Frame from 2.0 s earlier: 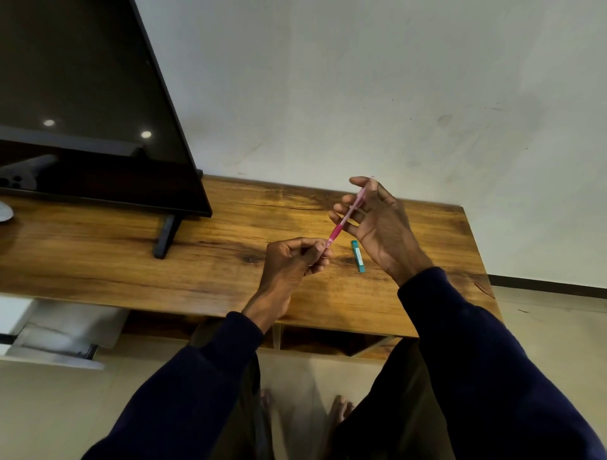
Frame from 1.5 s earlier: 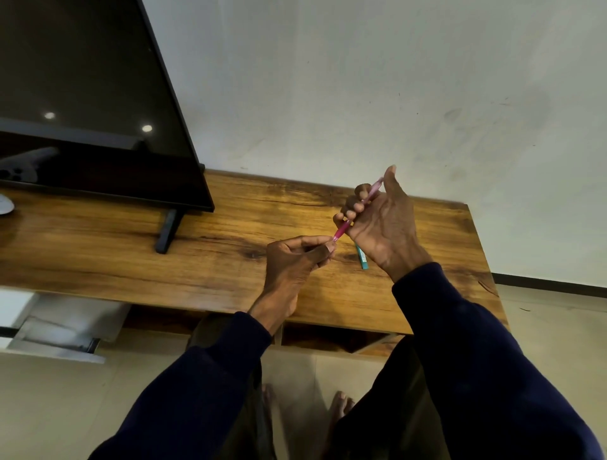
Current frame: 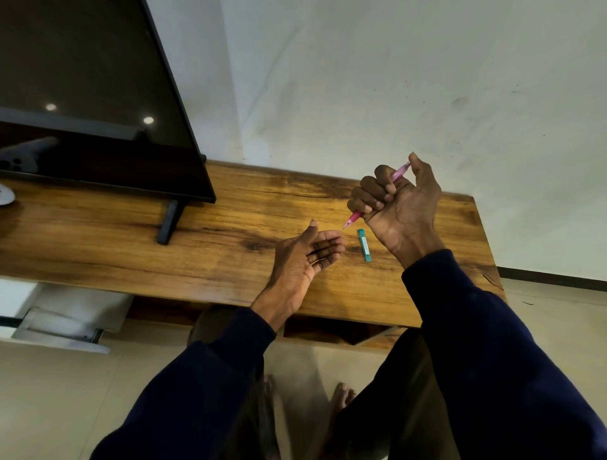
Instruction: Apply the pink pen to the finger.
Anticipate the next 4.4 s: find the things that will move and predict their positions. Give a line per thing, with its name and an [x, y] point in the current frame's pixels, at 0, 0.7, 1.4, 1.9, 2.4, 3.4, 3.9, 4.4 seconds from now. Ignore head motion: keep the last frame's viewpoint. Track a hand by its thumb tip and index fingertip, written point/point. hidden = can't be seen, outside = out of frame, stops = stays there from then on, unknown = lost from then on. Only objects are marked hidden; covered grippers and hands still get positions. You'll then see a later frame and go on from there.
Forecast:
right hand: [405, 160]/[393, 192] [399, 165]/[393, 194] [397, 151]/[393, 184] [397, 149]/[396, 183] [399, 149]/[395, 183] [399, 153]/[398, 183] [405, 153]/[401, 186] [399, 153]/[400, 183]

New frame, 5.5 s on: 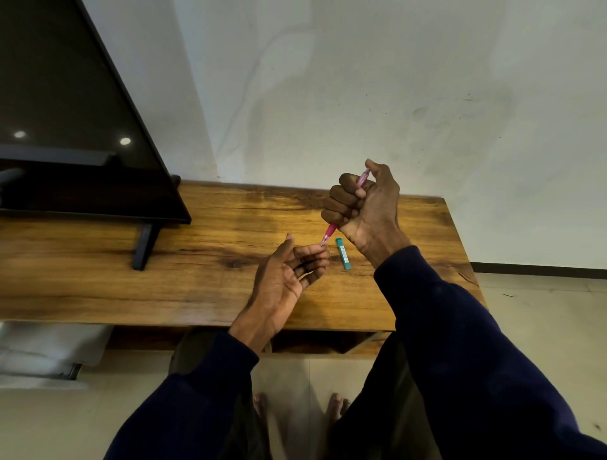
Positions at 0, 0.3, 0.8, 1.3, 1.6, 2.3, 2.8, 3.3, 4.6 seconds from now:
left hand: [293, 239]/[319, 252] [293, 238]/[320, 251] [294, 240]/[320, 251] [294, 240]/[320, 251] [294, 239]/[320, 250] [296, 238]/[324, 248] [295, 240]/[322, 249] [295, 240]/[323, 250] [309, 247]/[323, 253]

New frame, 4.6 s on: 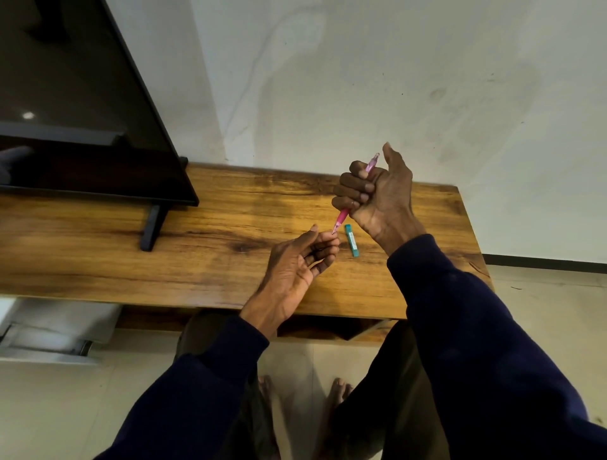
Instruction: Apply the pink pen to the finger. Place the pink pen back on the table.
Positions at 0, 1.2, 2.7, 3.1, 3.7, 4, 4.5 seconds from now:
pink pen: [356, 193] [358, 195] [319, 233] [312, 239] stops
small teal case with white label: [352, 241] [352, 241] [352, 241] [352, 241] [352, 241] [351, 239] [341, 234]
left hand: [319, 232]/[333, 239] [309, 233]/[329, 241] [300, 242]/[296, 242] [310, 248]/[306, 242] [311, 251]/[305, 246] [313, 253]/[305, 247] [313, 250]/[309, 240]
right hand: [382, 149]/[365, 180] [374, 157]/[373, 184] [315, 226]/[323, 223] [311, 233]/[317, 230] [347, 227]/[350, 228] [348, 238]/[354, 233] [337, 239]/[345, 229]

